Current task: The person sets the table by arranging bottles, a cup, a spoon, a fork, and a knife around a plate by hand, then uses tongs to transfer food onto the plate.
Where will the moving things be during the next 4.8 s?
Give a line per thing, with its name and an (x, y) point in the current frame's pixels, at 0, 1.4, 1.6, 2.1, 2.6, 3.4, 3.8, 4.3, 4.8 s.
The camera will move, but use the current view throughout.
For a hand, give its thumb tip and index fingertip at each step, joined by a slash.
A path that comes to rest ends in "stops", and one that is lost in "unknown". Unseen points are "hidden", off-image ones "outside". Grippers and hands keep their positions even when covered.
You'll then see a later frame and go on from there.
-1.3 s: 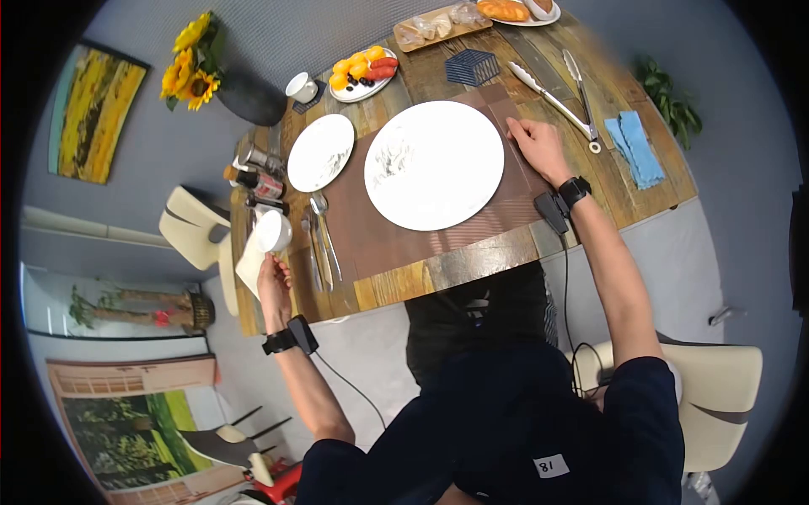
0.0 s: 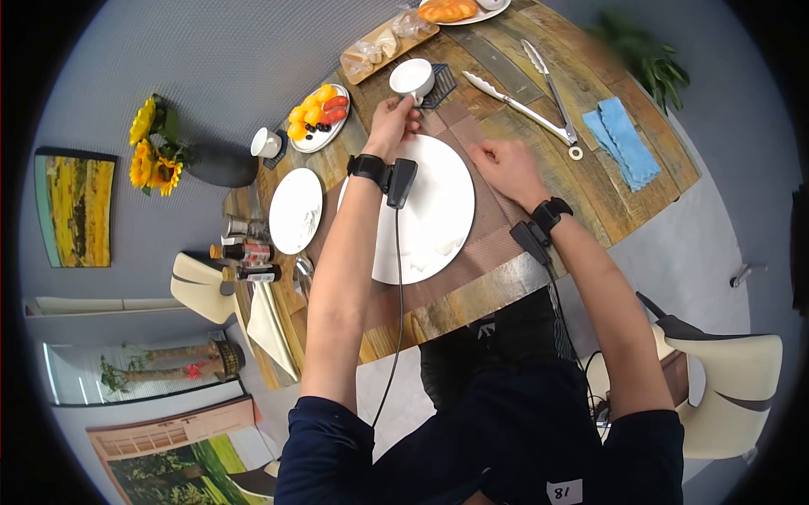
small dark sauce bottle: (253, 274) (241, 278) (246, 276) (235, 276) (248, 222) (247, 221) (237, 240) stops
left hand: (410, 97)/(416, 104) (259, 262)/(251, 265) (270, 266)/(260, 268) (264, 254)/(256, 257) (286, 202)/(273, 203) (296, 194)/(277, 196) (258, 235)/(255, 235) (247, 247)/(234, 262) (249, 244)/(242, 248)

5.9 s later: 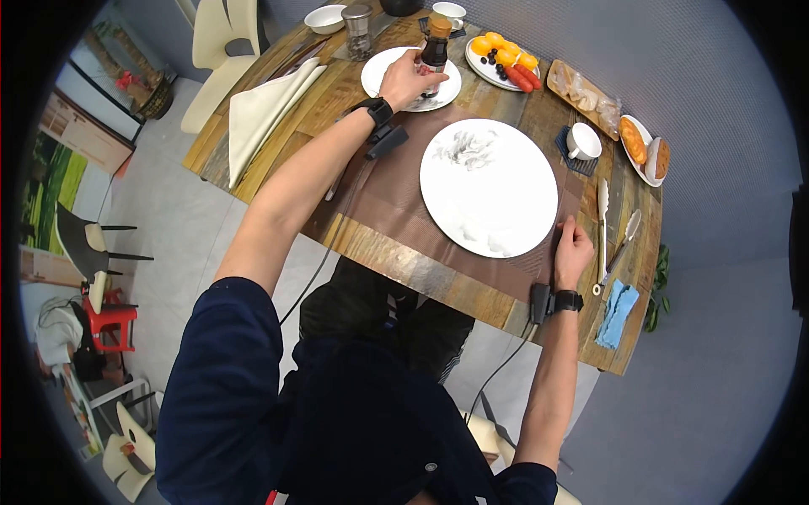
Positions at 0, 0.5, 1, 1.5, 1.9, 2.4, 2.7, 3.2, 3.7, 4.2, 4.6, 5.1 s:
glass pepper grinder: (358, 32) (358, 29) (357, 26) (380, 27) (397, 52) stops
metal spoon: (331, 193) (331, 193) (331, 193) (331, 193) (331, 193) (331, 193) (331, 193) (355, 148) (363, 152) (365, 148) (370, 151) (373, 150)
left hand: (444, 78)/(421, 58) (364, 38)/(342, 38) (372, 40)/(349, 30) (392, 42)/(374, 31) (408, 68)/(390, 52) (407, 73)/(382, 50) (365, 128)/(355, 124) (343, 185)/(333, 182) (336, 178)/(328, 181) (365, 179)/(353, 175) (357, 185)/(347, 180) (361, 183)/(345, 180)

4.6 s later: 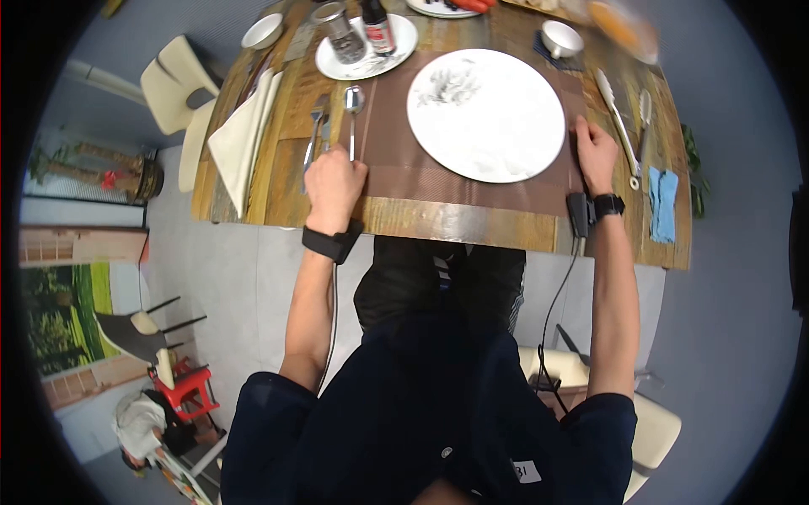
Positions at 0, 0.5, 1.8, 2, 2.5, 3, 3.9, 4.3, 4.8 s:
metal spoon: (353, 126) (356, 125) (462, 120) (494, 141) (580, 141) (575, 135) (568, 136) stops
metal fork: (313, 135) (313, 135) (313, 135) (313, 135) (313, 135) (313, 135) (310, 141) (308, 141) (427, 142)
left hand: (353, 164)/(342, 163) (356, 160)/(341, 164) (441, 179)/(456, 174) (452, 198)/(468, 193) (377, 212)/(388, 213) (319, 202)/(330, 202) (309, 168)/(298, 167) (304, 167)/(302, 169) (397, 176)/(410, 176)
right hand: (580, 119)/(576, 129) (584, 121)/(579, 133) (470, 182)/(454, 162) (473, 194)/(455, 181) (580, 151)/(570, 165) (579, 146)/(582, 162) (589, 153)/(586, 165) (589, 155)/(586, 165) (540, 165)/(526, 151)

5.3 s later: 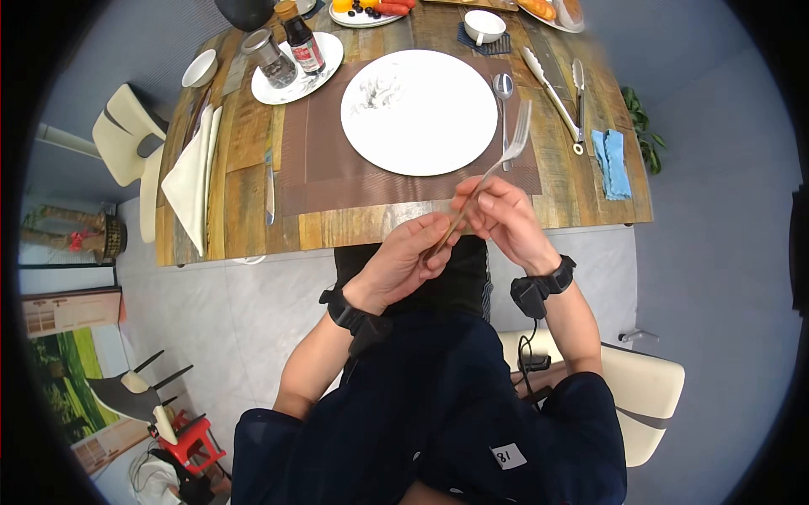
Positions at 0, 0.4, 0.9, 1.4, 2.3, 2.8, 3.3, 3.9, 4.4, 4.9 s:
metal fork: (483, 181) (524, 149) (525, 125) (518, 121) stops
metal table knife: (269, 179) (269, 179) (269, 179) (269, 179) (260, 170) (285, 161) (326, 146) (333, 153) stops
left hand: (442, 216)/(459, 228) (399, 223)/(412, 216) (299, 248)/(312, 241) (259, 202)/(252, 198) (258, 207)/(250, 210) (284, 195)/(288, 192) (323, 173)/(318, 173) (299, 147)/(297, 150) (269, 112)/(276, 120) (261, 116)/(262, 126)
right hand: (482, 190)/(460, 189) (523, 143)/(508, 146) (522, 113)/(522, 120) (528, 119)/(526, 119) (533, 122)/(529, 122) stops

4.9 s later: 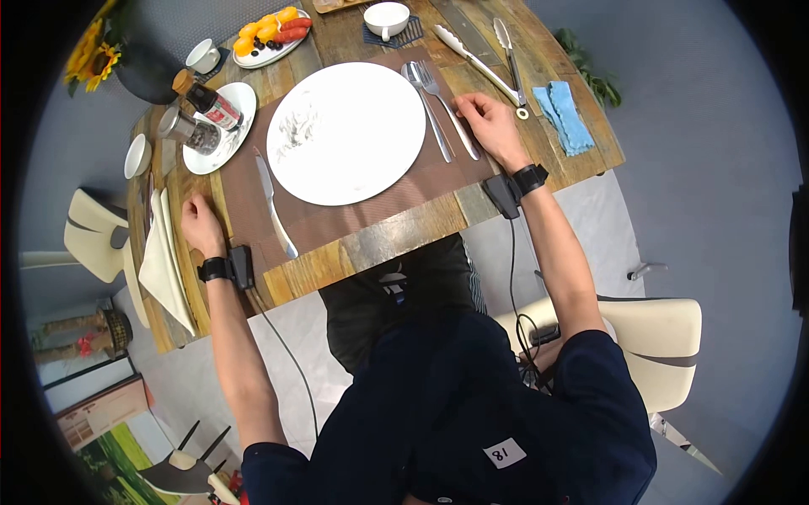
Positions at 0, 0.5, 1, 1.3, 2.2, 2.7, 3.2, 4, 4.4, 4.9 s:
metal serving tongs: (497, 66) (497, 66) (497, 66) (488, 58) (482, 34) outside outside outside (390, 52) (401, 95)
plastic-wrapped pastry: hidden outside outside outside outside outside outside outside (333, 61) (353, 104)
right hand: (462, 102)/(459, 103) (461, 103)/(460, 104) (464, 98)/(458, 101) (493, 75)/(511, 53) (480, 62)/(513, 42) (386, 7)/outside outside outside (431, 69)/(411, 37) (440, 115)/(417, 83)

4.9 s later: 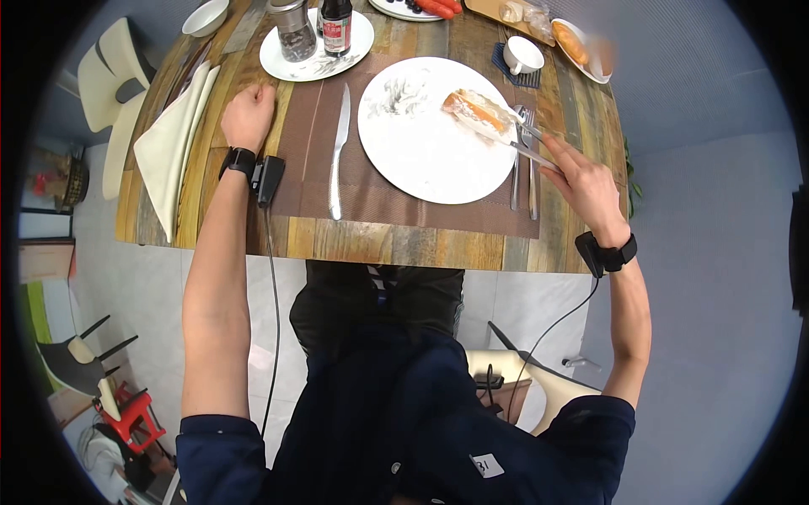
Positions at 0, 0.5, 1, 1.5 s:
metal serving tongs: (523, 135) (519, 127) (523, 128) (518, 103)
right hand: (548, 173)/(549, 138) (545, 162)/(544, 125) (549, 171)/(555, 131) (546, 150)/(557, 109)

